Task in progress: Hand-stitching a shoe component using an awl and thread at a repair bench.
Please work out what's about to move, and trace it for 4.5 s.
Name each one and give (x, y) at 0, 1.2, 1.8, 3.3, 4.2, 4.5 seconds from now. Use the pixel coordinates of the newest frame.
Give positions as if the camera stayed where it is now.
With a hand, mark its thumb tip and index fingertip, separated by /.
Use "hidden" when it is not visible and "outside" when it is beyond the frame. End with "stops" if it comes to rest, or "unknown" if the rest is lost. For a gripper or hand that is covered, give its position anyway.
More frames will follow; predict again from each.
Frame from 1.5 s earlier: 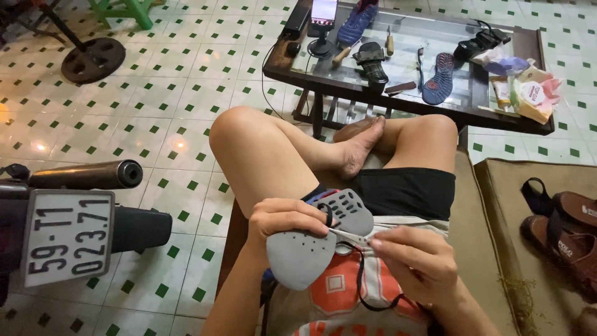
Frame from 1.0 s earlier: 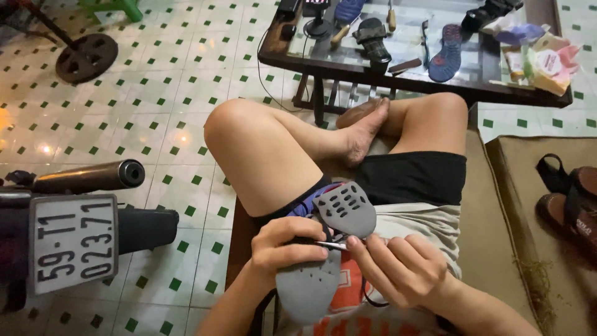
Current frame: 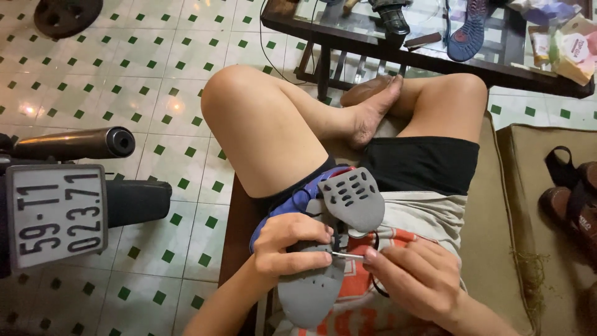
small silver metal tool: (349, 256) (351, 266) stops
left hand: (321, 258)/(330, 257) (323, 272)/(332, 270) (325, 275)/(332, 271) (321, 273)/(332, 270) (318, 272)/(329, 269) (322, 277)/(331, 274)
right hand: (374, 265)/(368, 253) (378, 276)/(374, 263) (377, 294)/(375, 265) (377, 278)/(370, 268) (374, 279)/(378, 260) (377, 275)/(371, 272)

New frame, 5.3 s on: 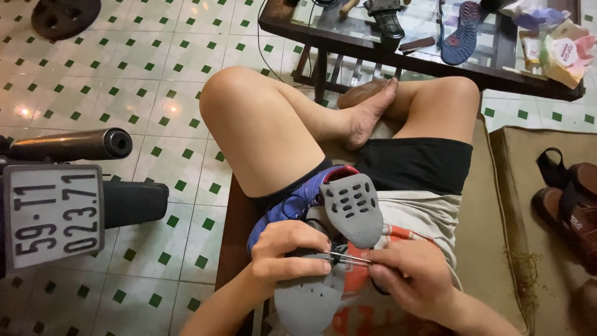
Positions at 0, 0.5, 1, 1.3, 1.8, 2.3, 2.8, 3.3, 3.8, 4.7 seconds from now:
right hand: (372, 268)/(366, 261) (373, 262)/(368, 276) (373, 272)/(367, 267) (372, 269)/(369, 256) (376, 273)/(369, 272) (377, 264)/(362, 253) (372, 273)/(356, 266) (370, 272)/(362, 265) (374, 275)/(366, 263) (375, 272)/(368, 264)

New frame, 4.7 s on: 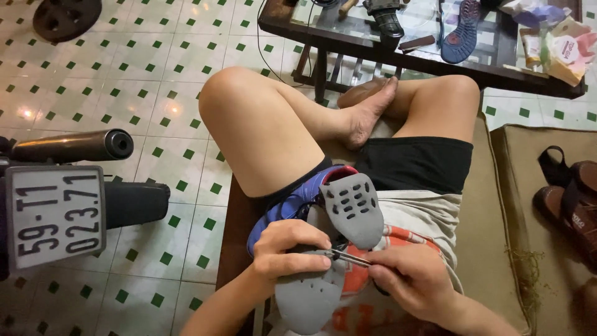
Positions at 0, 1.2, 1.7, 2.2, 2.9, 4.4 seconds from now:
right hand: (372, 269)/(366, 261) (369, 263)/(365, 268) (371, 261)/(370, 278) (372, 269)/(364, 265) (370, 262)/(363, 269) (366, 276)/(371, 268)

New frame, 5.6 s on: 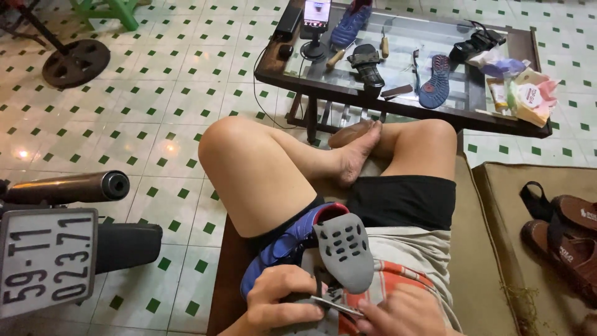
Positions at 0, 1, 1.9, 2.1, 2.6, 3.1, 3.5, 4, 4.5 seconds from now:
small silver metal tool: (340, 307) (338, 292) (332, 288) (333, 289) (331, 292) (334, 294) (340, 289) stops
left hand: (311, 321)/(323, 314) (301, 302)/(314, 297) (306, 296)/(314, 293) (304, 300)/(313, 295) stops
right hand: (358, 320)/(361, 303) (369, 295)/(360, 285) (365, 290)/(355, 284) (363, 298)/(351, 286) (359, 300)/(354, 288) (358, 302)/(358, 292) (363, 298)/(353, 288) (363, 292)/(351, 296) (363, 294)/(355, 295)

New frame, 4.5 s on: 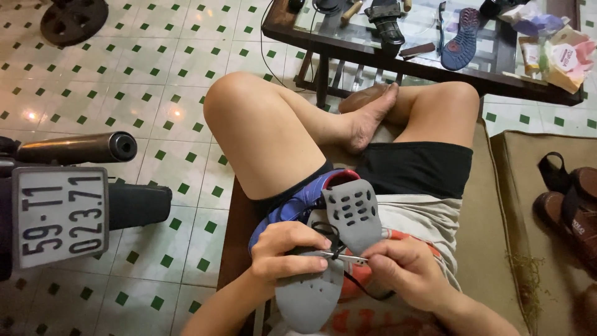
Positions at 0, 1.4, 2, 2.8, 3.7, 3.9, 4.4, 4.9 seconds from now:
right hand: (372, 260)/(363, 260) (368, 264)/(361, 262) (374, 260)/(372, 253) (369, 261)/(362, 255) (368, 263)/(361, 255) (373, 261)/(367, 255) (366, 261)/(363, 246) (367, 261)/(357, 260)

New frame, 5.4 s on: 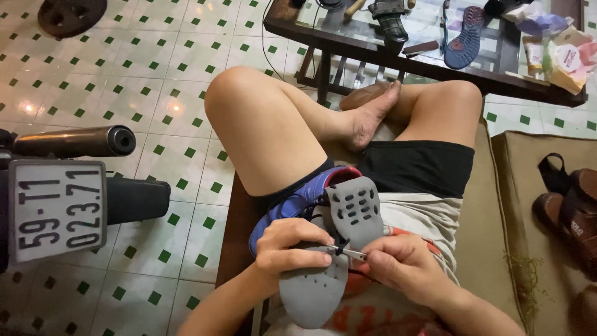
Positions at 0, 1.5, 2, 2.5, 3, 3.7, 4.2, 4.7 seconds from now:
gray perforated shoe sole piece: (327, 251) (330, 249) (331, 250) (330, 249) (333, 250) (335, 248) (337, 248) (338, 244)
small silver metal tool: (350, 252) (352, 260) (352, 257) (355, 251) (353, 255) (353, 252) (353, 250) (345, 238)
left hand: (319, 260)/(329, 259) (326, 261)/(331, 259) (325, 259)/(332, 258) (324, 258)/(333, 257) (326, 260)/(337, 260) (325, 259)/(337, 259) (326, 257)/(338, 257) (336, 253)/(340, 245)
right hand: (371, 256)/(360, 266) (374, 263)/(373, 256) (374, 264)/(373, 250) (374, 263)/(366, 254) (376, 257)/(368, 265) (374, 253)/(367, 267) (375, 253)/(375, 269) (370, 254)/(367, 240)

